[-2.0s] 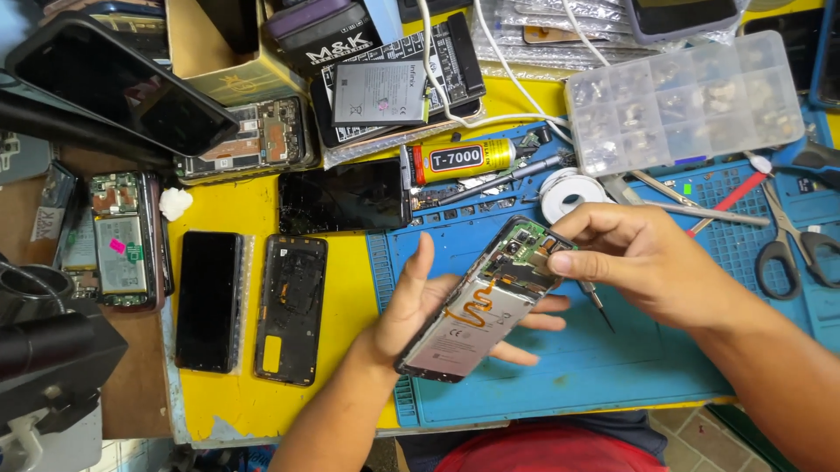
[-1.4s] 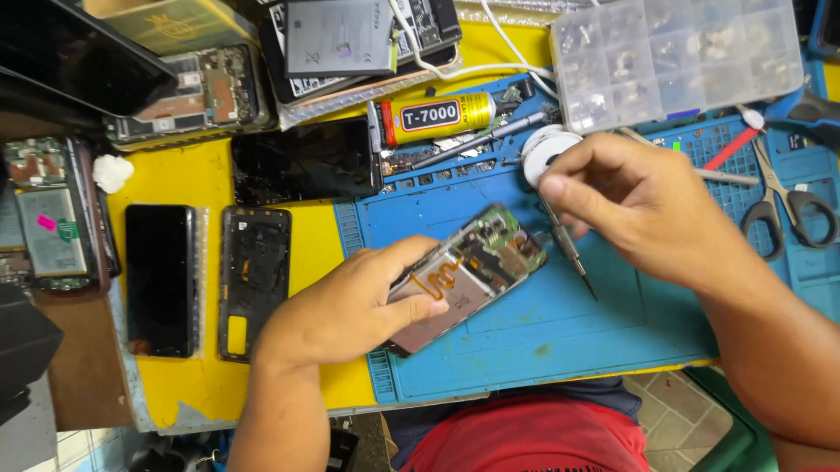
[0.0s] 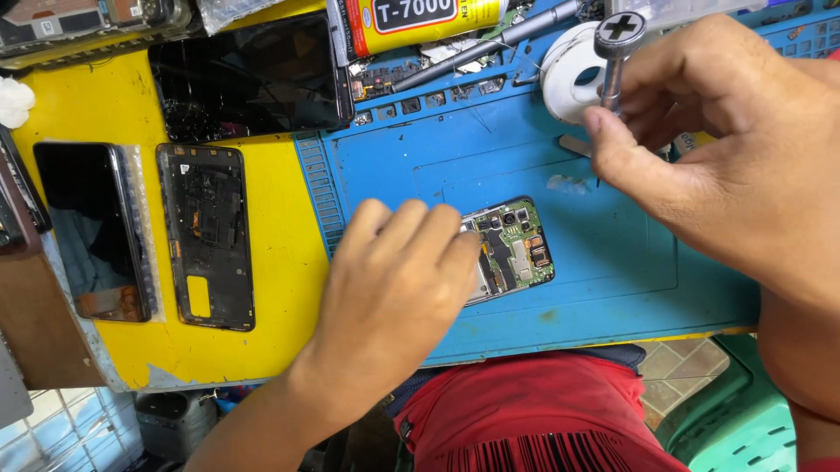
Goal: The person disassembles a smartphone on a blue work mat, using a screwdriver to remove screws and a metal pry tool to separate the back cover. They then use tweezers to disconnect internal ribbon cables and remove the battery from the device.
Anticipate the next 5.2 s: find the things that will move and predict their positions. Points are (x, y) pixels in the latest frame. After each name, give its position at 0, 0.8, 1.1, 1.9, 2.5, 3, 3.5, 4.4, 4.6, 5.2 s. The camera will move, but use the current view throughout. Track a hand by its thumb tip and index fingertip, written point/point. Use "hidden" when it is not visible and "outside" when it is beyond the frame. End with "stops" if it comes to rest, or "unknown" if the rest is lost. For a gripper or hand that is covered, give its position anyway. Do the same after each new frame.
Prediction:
opened Tecno smartphone: (480, 260) (453, 271) (449, 268) (449, 268) (466, 255) (452, 259) stops
silver precision screwdriver: (612, 89) (632, 95) (629, 88) (592, 108) (711, 292) (721, 229) (701, 254) (707, 261) (707, 259) (715, 262)
left hand: (458, 236)/(451, 277) (473, 236)/(479, 283) (401, 246)/(390, 256) (382, 181)/(387, 176) (475, 242)/(460, 277) (473, 258)/(485, 277) (496, 262)/(472, 281) (484, 271)/(471, 309) (504, 267)/(494, 298) (511, 281)/(489, 332)
right hand: (582, 111)/(615, 97) (616, 104)/(614, 79) (616, 119)/(626, 93) (570, 146)/(610, 24) (657, 291)/(648, 262) (687, 222)/(802, 191) (667, 258)/(830, 225) (662, 257)/(682, 260) (667, 255)/(678, 253) (673, 256)/(681, 257)

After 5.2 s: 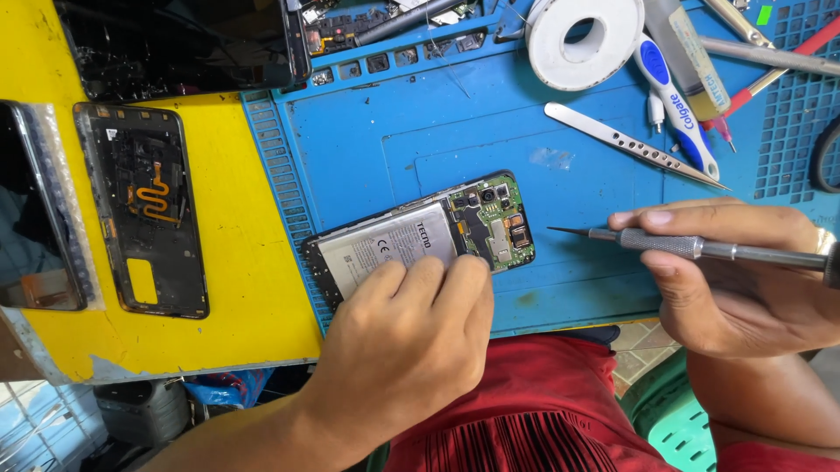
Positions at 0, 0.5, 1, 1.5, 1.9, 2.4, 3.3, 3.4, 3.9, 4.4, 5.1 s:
opened Tecno smartphone: (420, 240) (424, 244) (423, 243) (422, 244) (426, 243) (425, 242) (412, 248) (411, 249) (409, 250) (388, 277) (403, 245)
silver precision screwdriver: (700, 248) (705, 251) (702, 250) (697, 249) (698, 253) (634, 301) (576, 330) (572, 346) (561, 358) (587, 316) (556, 325)
left hand: (483, 270)/(457, 325) (475, 284)/(470, 332) (489, 270)/(478, 286) (478, 278)/(471, 329) (493, 284)/(484, 331) (480, 275)/(471, 331) (490, 279)/(493, 272) (482, 275)/(495, 264) (483, 279)/(493, 267) (487, 316)/(458, 323) (496, 251)/(471, 250)
right hand: (656, 241)/(664, 242) (658, 249)/outside (656, 252)/outside (647, 249)/outside (650, 257)/outside (584, 309)/(696, 292) (567, 389)/(526, 294) (540, 380)/(533, 400) (556, 413)/(520, 407) (604, 412)/(572, 379) (568, 392)/(558, 378)

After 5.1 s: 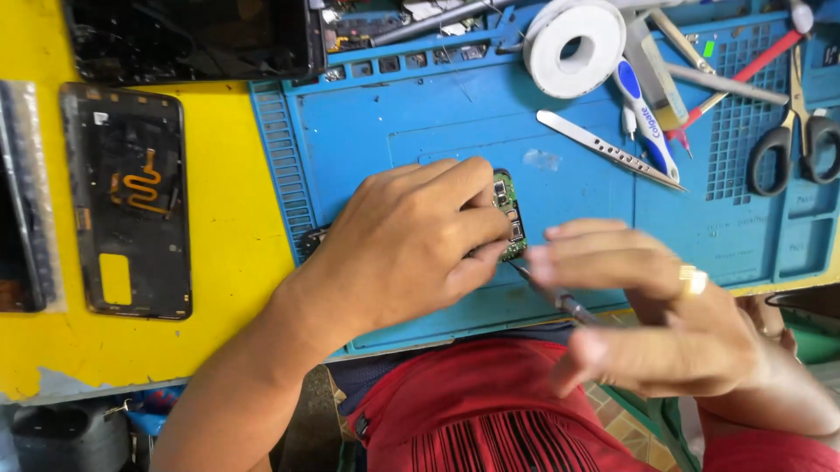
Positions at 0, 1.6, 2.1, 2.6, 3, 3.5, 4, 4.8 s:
silver precision screwdriver: (564, 303) hidden (683, 144) stops
perforated metal tweezers: (608, 149) hidden (678, 268) (594, 336) (590, 326) (570, 336) (549, 338) (554, 346)
left hand: (503, 241)/(481, 240) (80, 179)/(70, 169) (386, 262)/(382, 253) (469, 245)/(481, 243) stops

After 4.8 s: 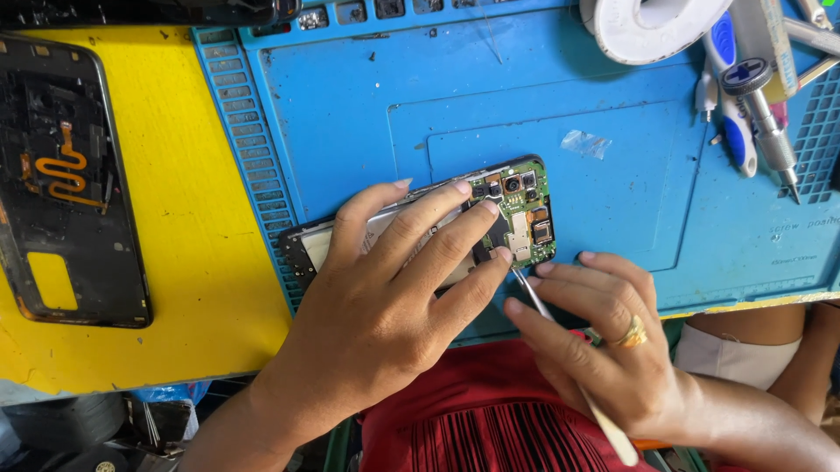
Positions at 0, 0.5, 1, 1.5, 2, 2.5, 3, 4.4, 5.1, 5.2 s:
opened Tecno smartphone: (420, 232) (424, 233) (443, 237) (450, 236) (450, 238) (452, 234) (451, 240) (558, 60) (557, 64) (562, 55)
perforated metal tweezers: (577, 367) (589, 367) (692, 355) (703, 355) (701, 354) (702, 355) (726, 343) hidden hidden hidden
left hand: (487, 263)/(499, 255) (485, 268)/(474, 274) (517, 284)/(506, 351) (550, 301)/(524, 349) (533, 294)/(516, 349) (502, 273)/(503, 290) (482, 301)/(439, 227) (529, 294)/(542, 313) (550, 297)/(538, 274) (569, 313)/(541, 272)
right hand: (535, 330)/(513, 308) (551, 338)/(532, 317) (641, 335)/(617, 304) (648, 338)/(623, 305) (642, 335)/(622, 305) (637, 330)/(624, 302) (673, 338)/(636, 310) (737, 27)/(507, 74) (809, 110)/(482, 103) (768, 93)/(499, 113)

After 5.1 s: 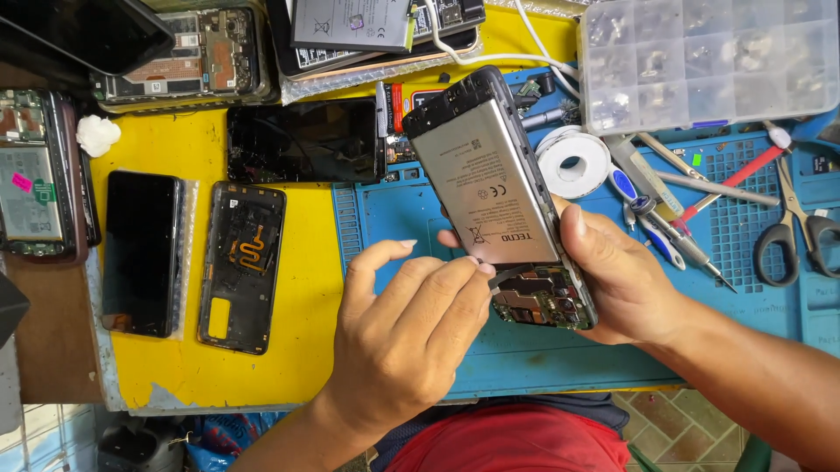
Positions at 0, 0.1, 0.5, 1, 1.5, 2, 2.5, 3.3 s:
left hand: (479, 284)/(484, 284) (487, 291)/(486, 284) (494, 291)/(489, 281) (482, 281)/(486, 287) (506, 298)/(514, 288) (512, 303)/(514, 287) (502, 296)/(513, 286) (516, 284)/(513, 279)
right hand: (568, 217)/(471, 216) (569, 212)/(478, 221) (577, 207)/(473, 206) (574, 202)/(474, 214) (558, 240)/(465, 222) (559, 233)/(465, 219) (556, 234)/(466, 219) (568, 220)/(468, 225)

